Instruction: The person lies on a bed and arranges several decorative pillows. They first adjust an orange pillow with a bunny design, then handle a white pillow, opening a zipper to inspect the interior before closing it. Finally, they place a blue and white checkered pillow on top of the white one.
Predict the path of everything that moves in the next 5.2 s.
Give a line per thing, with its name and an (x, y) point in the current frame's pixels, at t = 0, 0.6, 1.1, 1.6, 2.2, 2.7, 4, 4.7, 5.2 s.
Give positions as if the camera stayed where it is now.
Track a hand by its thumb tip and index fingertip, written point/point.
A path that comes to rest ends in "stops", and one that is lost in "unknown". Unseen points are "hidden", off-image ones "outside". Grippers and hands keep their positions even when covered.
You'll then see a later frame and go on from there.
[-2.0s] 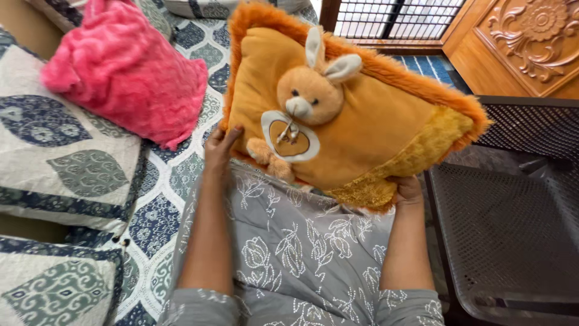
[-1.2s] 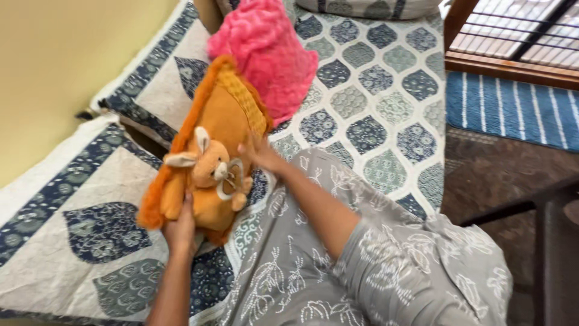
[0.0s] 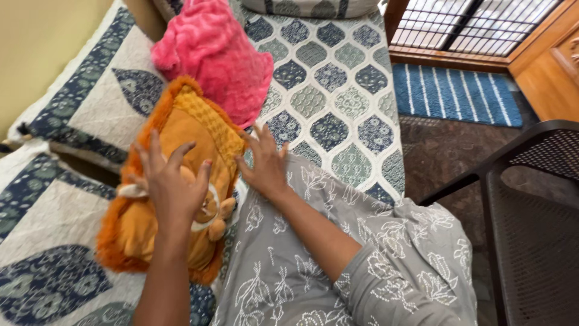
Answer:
white leaf-patterned cushion cover: (100, 91) (100, 91) hidden hidden (197, 38) (345, 139) (393, 144) (342, 137) (342, 136)
left hand: (208, 163)/(193, 144) (209, 133)/(178, 105) unknown
right hand: (235, 159)/(242, 133) (250, 174)/(259, 159) (250, 170)/(259, 161) (252, 172)/(260, 162) (328, 137)/(323, 122) (415, 170)/(403, 169) (481, 157)/(472, 152) (342, 174)/(340, 152) (324, 177)/(335, 152)

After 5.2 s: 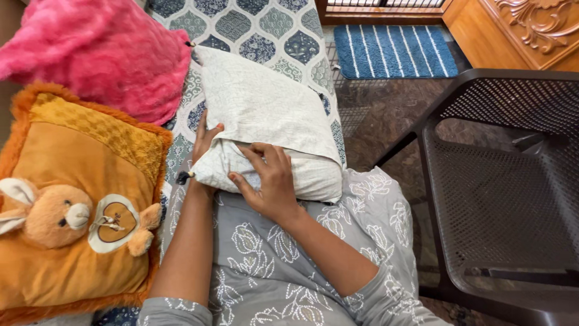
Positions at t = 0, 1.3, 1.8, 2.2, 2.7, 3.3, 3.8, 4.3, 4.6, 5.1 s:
white leaf-patterned cushion cover: (267, 122) (273, 125) (272, 109) (266, 105) (263, 101) (275, 101) (272, 94) (274, 133) (268, 154) (273, 114)
blue and white checkered cushion: hidden (274, 156) (268, 131) (261, 125) (261, 124) (273, 124) (273, 121) (272, 102) (273, 119) (314, 154)
left hand: (218, 127)/(210, 108) (219, 182)/(219, 166) (211, 150)/(204, 149) (201, 141)/(194, 140) (203, 147)/(196, 142) (209, 148)/(203, 146) (210, 149)/(200, 154) (212, 148)/(202, 135) (210, 146)/(200, 147) (254, 159)/(243, 133)
right hand: (231, 178)/(240, 147) (238, 197)/(239, 176) (248, 178)/(245, 154) (291, 170)/(281, 139) (316, 146)/(323, 141) (330, 152)/(337, 137) (343, 131)/(347, 136) (321, 131)/(332, 118) (318, 148)/(331, 136) (263, 172)/(263, 138)

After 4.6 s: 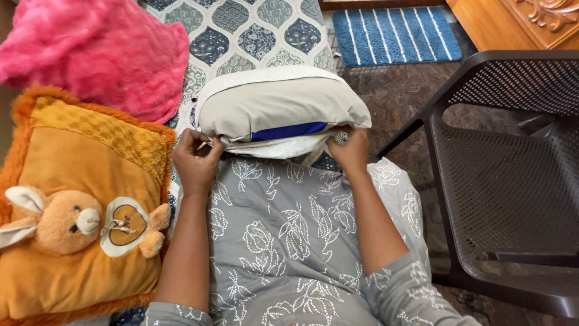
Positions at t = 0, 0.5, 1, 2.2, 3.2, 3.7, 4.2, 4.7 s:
white leaf-patterned cushion cover: (276, 145) (282, 103) (291, 108) (304, 55) (295, 86) (296, 97) (287, 100) (254, 122)
blue and white checkered cushion: (280, 109) (325, 145) (352, 149) (331, 130) (332, 120) (363, 98) (410, 118) (428, 174)
left hand: (216, 138)/(206, 140) (262, 151)/(250, 124) (207, 71)/(210, 81) (243, 80)/(262, 92) (236, 92)/(253, 102) (229, 115)/(233, 116) (208, 114)/(218, 119) (205, 102)/(190, 116)
right hand: (327, 138)/(339, 125) (274, 165)/(274, 128) (297, 152)/(295, 139) (402, 121)/(390, 113) (294, 156)/(308, 171) (401, 122)/(391, 136) (514, 135)/(487, 148) (522, 118)/(498, 120)

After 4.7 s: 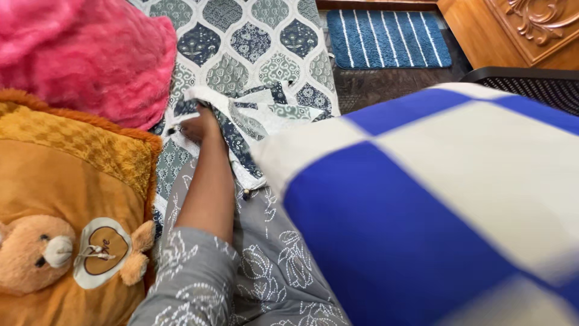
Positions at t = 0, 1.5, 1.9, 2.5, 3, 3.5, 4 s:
white leaf-patterned cushion cover: (249, 122) (201, 121) stops
blue and white checkered cushion: (434, 199) (326, 125) (314, 98) (308, 112) (307, 111) (306, 107) (305, 105)
left hand: (196, 99)/(179, 114) (282, 129)/(263, 146) (278, 128)/(253, 100) (272, 124)/(265, 98) (274, 125)/(273, 121) (272, 130)/(270, 125) (268, 123)/(266, 119)
right hand: (538, 151)/(515, 152) (397, 141)/(386, 138) (350, 151)/(350, 157) (350, 143)/(353, 150) (298, 146)/(312, 123) (276, 133)/(279, 122) (276, 134)/(277, 130)

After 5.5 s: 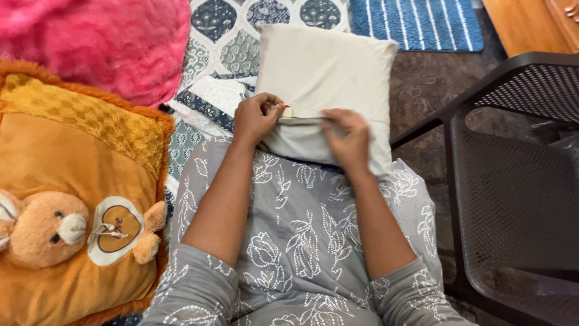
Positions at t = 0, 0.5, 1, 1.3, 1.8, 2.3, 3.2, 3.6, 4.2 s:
left hand: (282, 107)/(279, 105) (351, 136)/(351, 114) (354, 136)/(352, 123) (356, 142)/(355, 127) (346, 156)/(348, 148) (334, 172)/(339, 157) (328, 170)/(333, 151) (342, 155)/(337, 143) (328, 133)/(328, 115)
right hand: (323, 126)/(324, 115) (355, 130)/(362, 114) (355, 134)/(362, 126) (356, 140)/(360, 132) (355, 164)/(364, 147) (360, 173)/(373, 144) (339, 152)/(339, 131) (339, 138)/(350, 117) (332, 131)/(341, 118)

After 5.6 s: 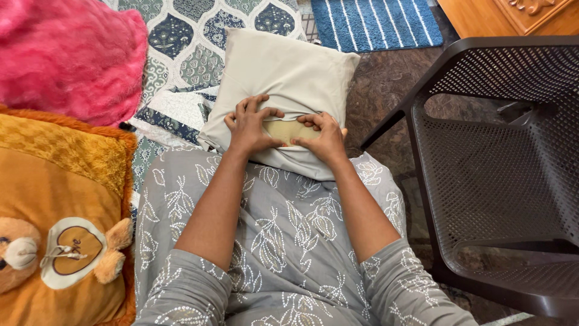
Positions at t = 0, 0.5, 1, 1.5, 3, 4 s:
left hand: (281, 148)/(280, 118) (285, 139)/(281, 117) (294, 145)/(289, 132) (299, 171)/(310, 151) (267, 157)/(261, 137) (261, 172)/(259, 159)
right hand: (294, 142)/(300, 121) (296, 129)/(303, 124) (305, 145)/(313, 129) (319, 147)/(329, 130) (319, 142)/(349, 129) (270, 156)/(269, 127)

